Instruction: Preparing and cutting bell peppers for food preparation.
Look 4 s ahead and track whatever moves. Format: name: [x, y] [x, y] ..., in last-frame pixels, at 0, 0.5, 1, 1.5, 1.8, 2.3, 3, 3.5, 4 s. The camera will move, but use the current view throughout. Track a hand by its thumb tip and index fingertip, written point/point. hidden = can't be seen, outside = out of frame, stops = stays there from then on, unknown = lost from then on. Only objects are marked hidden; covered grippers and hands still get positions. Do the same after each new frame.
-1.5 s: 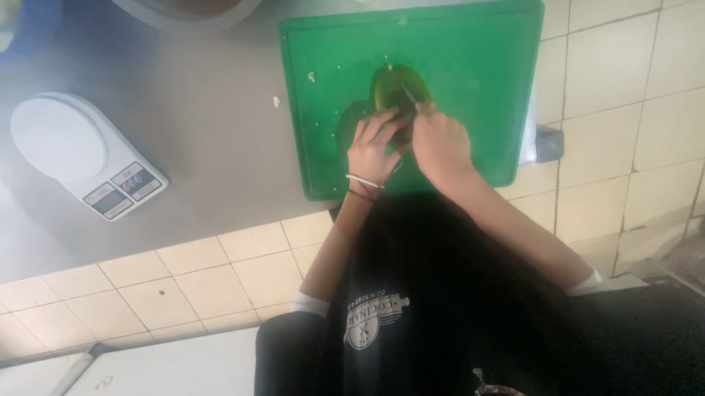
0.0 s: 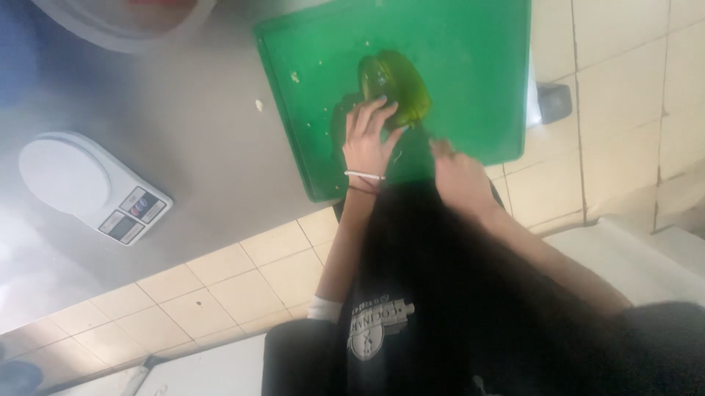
green bell pepper: [394, 88] [391, 86] [384, 94] [380, 92] [379, 85] [374, 88] [356, 108] [360, 114] [345, 113]
small kitchen knife: [426, 134] [412, 125] [401, 125] [433, 141] [406, 115] [406, 116] [418, 127] [420, 146] [400, 141]
left hand: [400, 129]/[394, 104] [394, 130]/[389, 105] [389, 137]/[382, 113] [380, 138]/[370, 109] [381, 138]/[379, 109] [382, 137]/[377, 106] [375, 139]/[358, 119] [377, 149]/[363, 123] [374, 141]/[365, 116]
right hand: [440, 153]/[439, 142] [424, 149]/[423, 135] [420, 143]/[422, 136] [449, 153]/[447, 148] [421, 139]/[422, 128] [415, 126]/[418, 124] [435, 145]/[438, 142] [440, 169]/[442, 163] [421, 163]/[421, 161]

